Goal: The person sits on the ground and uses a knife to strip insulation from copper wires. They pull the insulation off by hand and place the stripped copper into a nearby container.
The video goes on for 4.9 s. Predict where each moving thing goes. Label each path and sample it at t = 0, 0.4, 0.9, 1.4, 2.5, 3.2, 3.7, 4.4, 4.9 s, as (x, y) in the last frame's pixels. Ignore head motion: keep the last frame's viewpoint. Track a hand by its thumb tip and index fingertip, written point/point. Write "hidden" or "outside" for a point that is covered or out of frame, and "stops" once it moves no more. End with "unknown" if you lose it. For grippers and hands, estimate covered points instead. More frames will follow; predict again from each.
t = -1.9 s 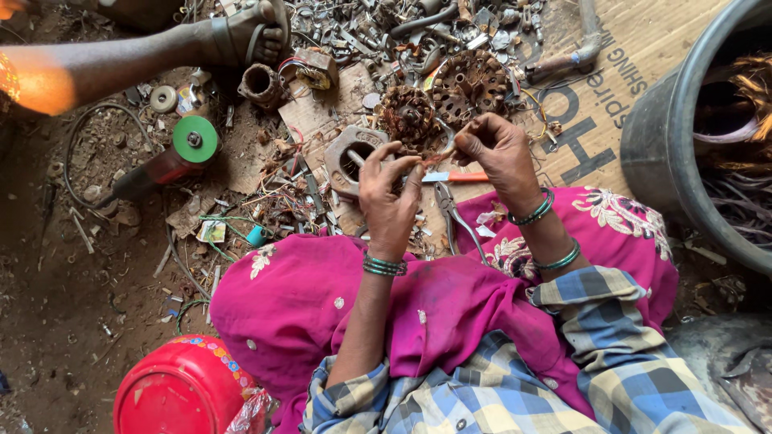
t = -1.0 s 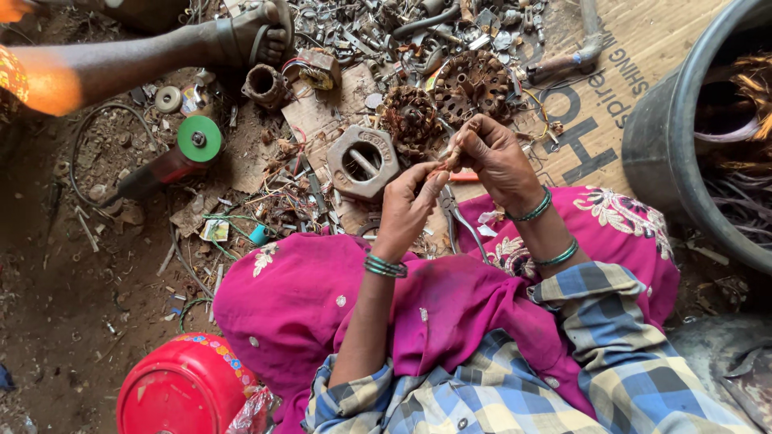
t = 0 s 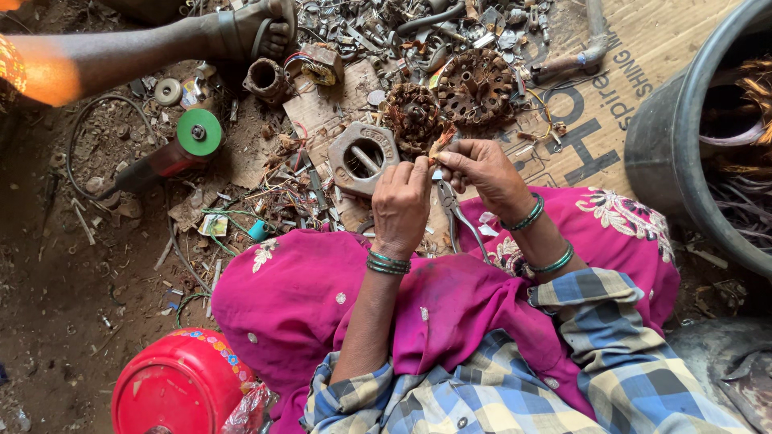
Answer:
small copper wire bundle: (439, 146) (436, 161) (437, 166) (432, 152) (423, 173) (436, 174) (428, 179) (409, 172) (417, 155)
left hand: (428, 170)/(421, 157) (422, 169)/(419, 164) (428, 183)/(431, 168) (418, 173)/(412, 162) (431, 183)/(412, 171) (441, 189)/(432, 180) (404, 186)/(418, 202) (391, 169)/(407, 187) (407, 148)/(409, 158)
right hand: (444, 153)/(438, 161) (434, 169)/(429, 151) (442, 158)/(440, 156) (448, 151)/(442, 132) (433, 168)/(429, 165) (444, 158)/(437, 162) (449, 177)/(427, 159) (420, 173)/(424, 186) (425, 164)/(422, 177)

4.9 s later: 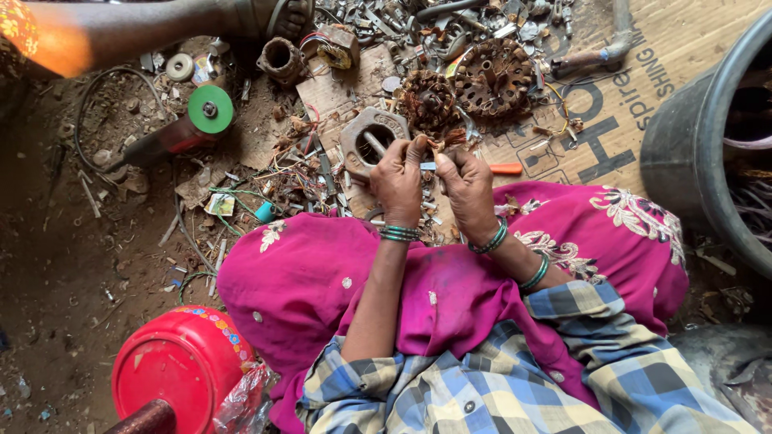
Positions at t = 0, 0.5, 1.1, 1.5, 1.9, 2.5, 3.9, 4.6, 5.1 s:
small copper wire bundle: (432, 147) (446, 164) (447, 132) (429, 145) (443, 138) (441, 148) (434, 148) (433, 150) (437, 144)
left hand: (422, 140)/(423, 150) (430, 161)/(453, 179) (436, 129)/(440, 153) (414, 145)/(430, 170) (430, 150)/(441, 166) (434, 150)/(436, 161) (422, 156)/(423, 164) (422, 160)/(420, 169) (423, 160)/(422, 158)
right hand: (439, 156)/(436, 170) (463, 161)/(461, 175) (446, 151)/(450, 171) (437, 160)/(447, 168) (454, 148)/(451, 160) (437, 170)/(447, 179) (466, 137)/(471, 130) (433, 162)/(438, 151) (441, 155)/(440, 173)

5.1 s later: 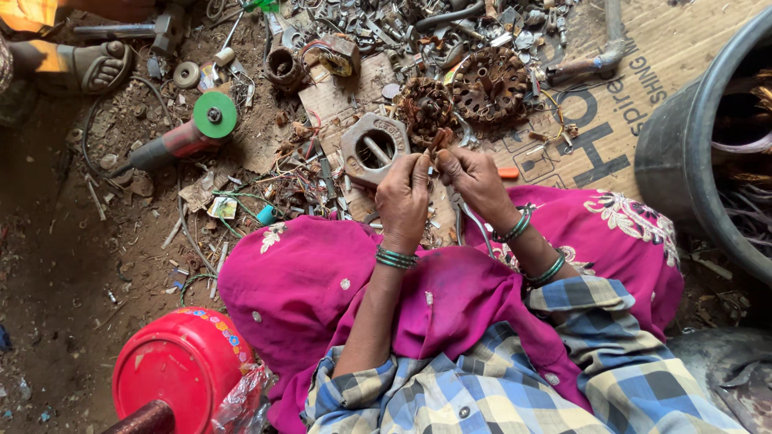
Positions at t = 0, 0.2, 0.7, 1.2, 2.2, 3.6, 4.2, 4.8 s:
small copper wire bundle: (439, 143) (442, 145) (464, 157) (448, 149) (455, 151) (405, 181) (386, 178) (412, 169)
left hand: (425, 159)/(424, 158) (434, 162)/(429, 153) (443, 177)/(442, 155) (438, 166)/(439, 160) (427, 166)/(438, 169) (364, 158)/(373, 172) (349, 151)/(346, 162) (402, 157)/(395, 168)
right hand: (443, 155)/(441, 172) (446, 153)/(437, 168) (463, 163)/(456, 163) (459, 156)/(443, 172) (459, 164)/(451, 180) (413, 192)/(415, 201) (416, 191)/(430, 178) (424, 178)/(427, 175)

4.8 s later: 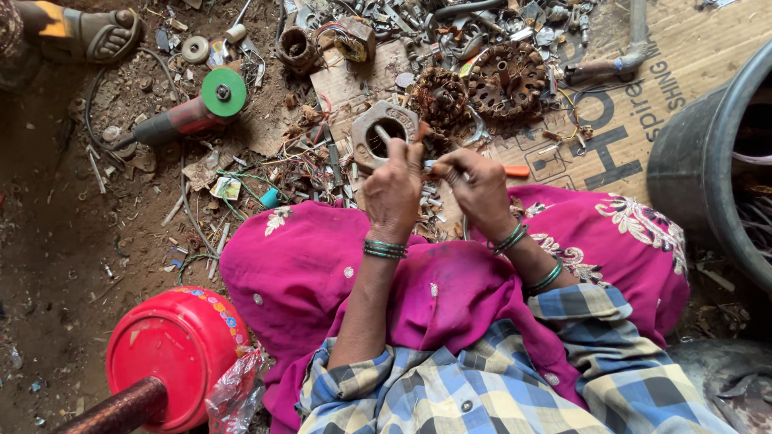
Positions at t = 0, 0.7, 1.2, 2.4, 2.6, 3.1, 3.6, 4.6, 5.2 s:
small copper wire bundle: (425, 159) (407, 160) (429, 161) (450, 147) (446, 149) (454, 143) (434, 157) (424, 176) (425, 160)
left hand: (416, 146)/(407, 157) (394, 146)/(400, 157) (386, 148)/(396, 155) (443, 163)/(438, 162) (438, 159)/(430, 159) (442, 166)/(447, 158) (423, 171)/(420, 154) (407, 159)/(413, 163) (425, 169)/(421, 162)
right hand: (437, 169)/(439, 166) (469, 152)/(472, 117) (466, 141)/(450, 147) (463, 138)/(440, 144) (456, 145)/(431, 154) (480, 131)/(463, 130) (440, 173)/(453, 121) (427, 178)/(435, 168) (433, 169)/(438, 159)

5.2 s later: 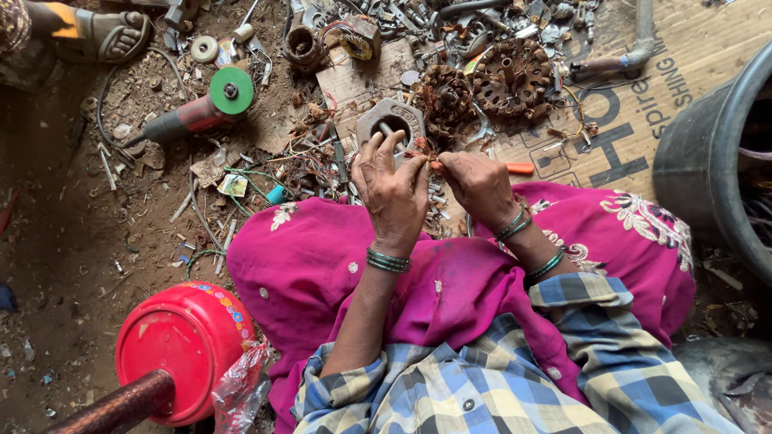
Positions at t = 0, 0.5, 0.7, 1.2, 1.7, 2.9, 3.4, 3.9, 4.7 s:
small copper wire bundle: (428, 158) (419, 157) (426, 158) (420, 160) (424, 159) (419, 164) (424, 182) (421, 189) (410, 163)
left hand: (428, 167)/(424, 160) (419, 168)/(416, 164) (421, 168)/(421, 160) (420, 171)/(416, 168) (415, 164)/(419, 165) (414, 172)/(408, 172) (422, 184)/(416, 180) (412, 175)/(416, 182) (408, 165)/(409, 156)
right hand: (436, 167)/(441, 157) (433, 172)/(433, 159) (435, 165)/(426, 164) (430, 178)/(427, 162) (432, 171)/(435, 158) (430, 185)/(438, 169) (439, 185)/(433, 176) (439, 171)/(437, 165) (427, 184)/(436, 168)

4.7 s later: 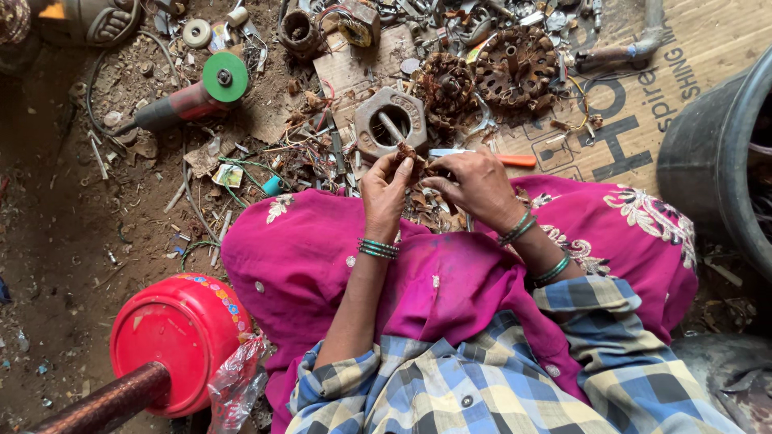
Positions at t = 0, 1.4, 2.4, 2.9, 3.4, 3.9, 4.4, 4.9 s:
small copper wire bundle: (410, 158) (436, 168) (428, 163) (419, 158) (426, 170) (428, 166) (422, 169) (420, 169)
left hand: (408, 160)/(409, 151) (428, 167)/(430, 158) (410, 159)/(414, 154) (403, 158)/(405, 153) (419, 166)/(421, 162) (412, 160)/(421, 160) (429, 168)/(426, 157) (421, 167)/(425, 159)
right hand: (428, 180)/(436, 163) (445, 155)/(437, 153) (442, 157)/(431, 152) (433, 160)/(434, 150) (432, 162)/(434, 153) (445, 151)/(443, 148) (440, 157)/(439, 154) (459, 138)/(446, 139)

